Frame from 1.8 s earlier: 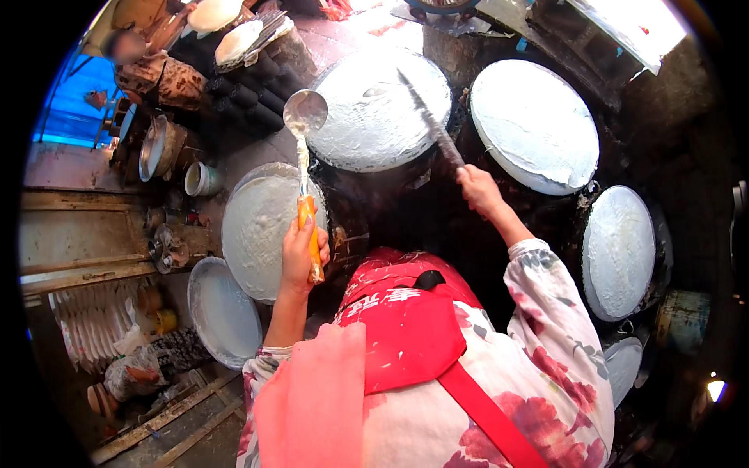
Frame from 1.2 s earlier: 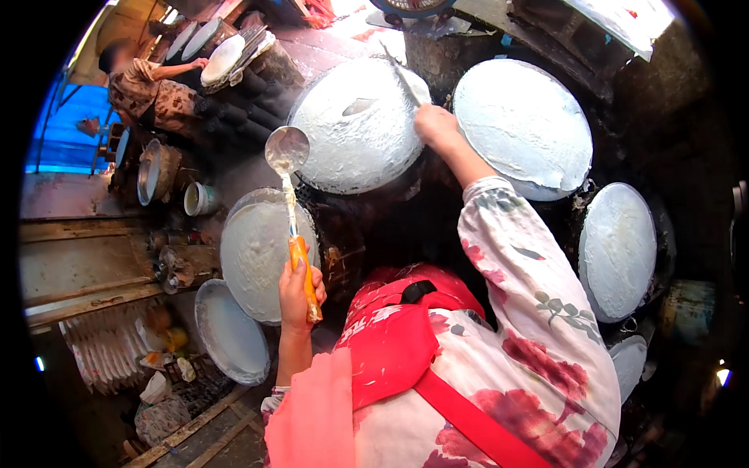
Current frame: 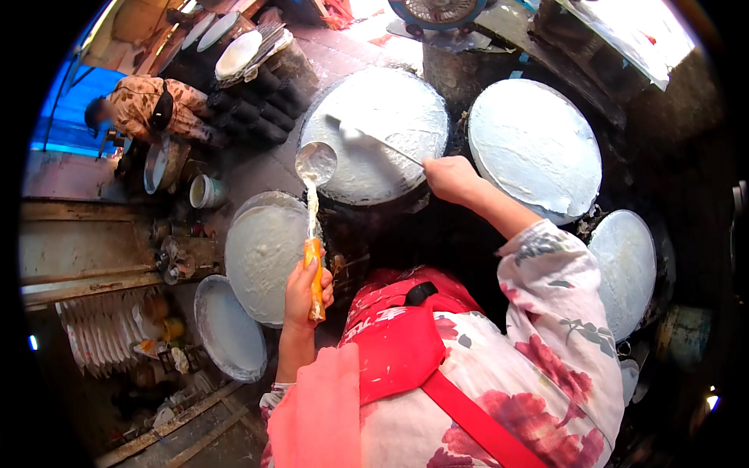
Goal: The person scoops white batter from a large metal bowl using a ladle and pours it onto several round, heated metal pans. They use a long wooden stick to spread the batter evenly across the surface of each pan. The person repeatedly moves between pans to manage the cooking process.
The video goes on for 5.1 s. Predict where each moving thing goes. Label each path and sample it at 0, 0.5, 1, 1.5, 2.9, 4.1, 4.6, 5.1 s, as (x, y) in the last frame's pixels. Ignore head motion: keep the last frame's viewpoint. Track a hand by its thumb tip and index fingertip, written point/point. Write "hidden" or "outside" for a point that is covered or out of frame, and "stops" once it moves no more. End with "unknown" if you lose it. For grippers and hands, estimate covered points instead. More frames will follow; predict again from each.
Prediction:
metal ladle with orange handle: (312, 228) (313, 213) (287, 234) (256, 236) (367, 237) (206, 297) (205, 338) (227, 376)
long flat wooden spreading stick: (384, 144) (447, 129) (315, 168) (352, 174) (416, 217) (337, 219) (400, 212) (334, 242)
left hand: (311, 258)/(323, 250) (319, 242)/(323, 236) (286, 264)/(304, 251) (248, 271)/(270, 252) (369, 277)/(372, 262) (206, 320)/(218, 306) (209, 354)/(215, 342) (231, 391)/(236, 381)
right hand: (438, 170)/(438, 170) (459, 183)/(464, 187) (363, 231)/(371, 231) (413, 200)/(417, 201) (413, 278)/(418, 283) (379, 264)/(390, 264) (402, 261)/(413, 260) (380, 291)/(389, 287)

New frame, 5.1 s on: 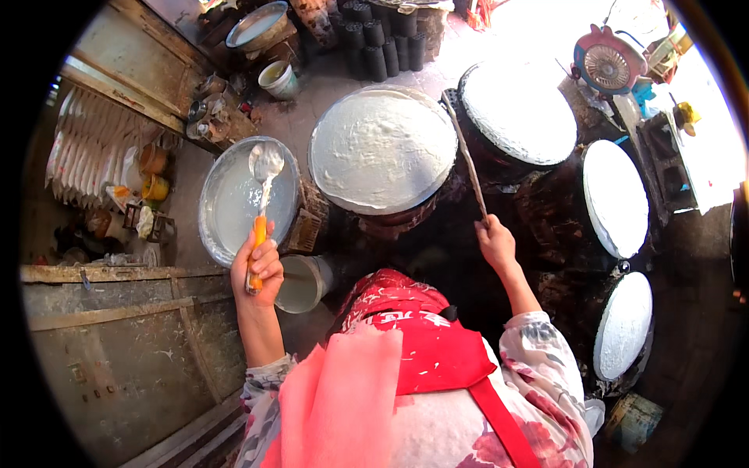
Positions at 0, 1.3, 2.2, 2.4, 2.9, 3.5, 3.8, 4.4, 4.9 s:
metal ladle with orange handle: (262, 211) (237, 140) (434, 244) (421, 281) (380, 256) (237, 244) (267, 220) (217, 249) (192, 242)
long flat wooden spreading stick: (466, 158) (394, 54) outside outside (469, 456) (376, 295) (363, 273) (256, 223) (207, 203)
thin round cooked pancake: (383, 151) (354, 150) outside outside outside hidden hidden hidden hidden
left hand: (250, 233)/(270, 223) (226, 166)/(243, 158) (388, 216)/(397, 246) (391, 254)/(400, 283) (334, 243)/(357, 269) (237, 273)/(245, 269) (264, 244)/(258, 240) (210, 270)/(220, 272) (197, 259)/(208, 259)
right hand: (479, 222)/(485, 225) (407, 114)/(414, 118) outside outside (408, 454)/(410, 455) (399, 349)/(404, 350) (388, 326)/(395, 328) (275, 259)/(279, 278) (252, 248)/(264, 251)

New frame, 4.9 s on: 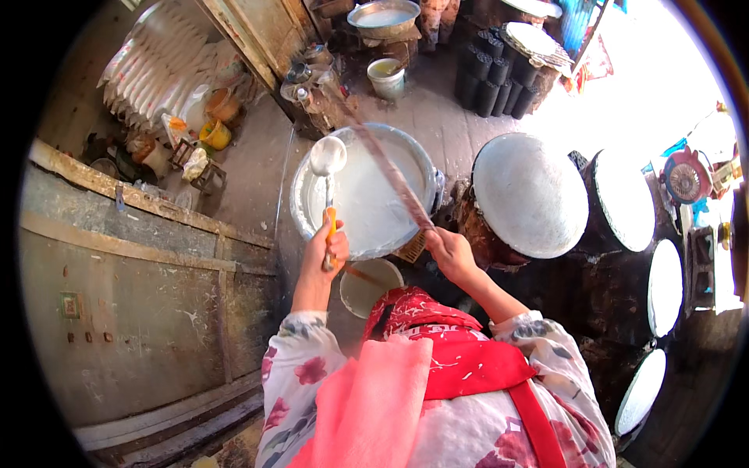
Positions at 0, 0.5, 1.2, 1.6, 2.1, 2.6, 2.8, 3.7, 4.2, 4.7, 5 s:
metal ladle with orange handle: (329, 199) (449, 164) (549, 198) (525, 174) (492, 170) (474, 185) (469, 182) (455, 200) (449, 213) (478, 252) (464, 209)
long flat wooden spreading stick: (383, 164) (539, 214) (567, 228) (557, 206) (557, 190) (546, 180) (550, 178) (533, 169) (522, 188) (571, 271) (487, 233)
left hand: (328, 220)/(342, 227) (432, 185)/(451, 195) (531, 226)/(535, 199) (511, 207)/(511, 178) (484, 211)/(478, 183) (464, 228)/(458, 198) (466, 232)/(459, 201) (458, 251)/(446, 228) (456, 260)/(442, 240) (457, 295)/(456, 264) (451, 256)/(448, 231)
right hand: (431, 235)/(431, 243) (530, 258)/(525, 264) (544, 266)/(541, 271) (547, 250)/(543, 252) (560, 237)/(558, 239) (555, 231)/(555, 230) (564, 228)/(563, 227) (562, 215)/(561, 215) (562, 225)/(559, 224) (577, 327)/(579, 329) (500, 278)/(496, 283)

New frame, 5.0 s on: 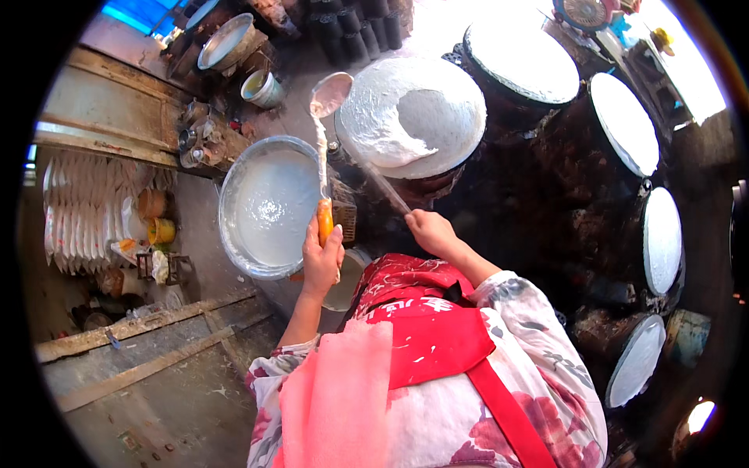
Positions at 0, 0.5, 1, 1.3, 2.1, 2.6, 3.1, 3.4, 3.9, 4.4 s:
metal ladle with orange handle: (324, 181) (315, 194) (338, 176) (354, 167) (377, 167) (391, 155) (383, 159) (387, 162) (383, 169) (332, 199)
long flat wooden spreading stick: (379, 180) (442, 163) (442, 158) (460, 138) (436, 68) (438, 109) (432, 113) (409, 127) (387, 138) (440, 95)
left hand: (336, 231)/(325, 209) (326, 236)/(324, 216) (341, 214)/(346, 205) (355, 204)/(360, 200) (374, 205)/(379, 200) (386, 194)/(391, 188) (381, 193)/(384, 192) (385, 193)/(387, 193) (374, 206)/(387, 195) (321, 245)/(341, 220)
right hand: (417, 214)/(421, 219) (462, 210)/(462, 218) (475, 207)/(477, 214) (490, 186)/(492, 192) (473, 107)/(473, 111) (481, 157)/(481, 157) (479, 139)/(478, 140) (464, 168)/(465, 166) (427, 192)/(433, 194) (466, 140)/(470, 142)

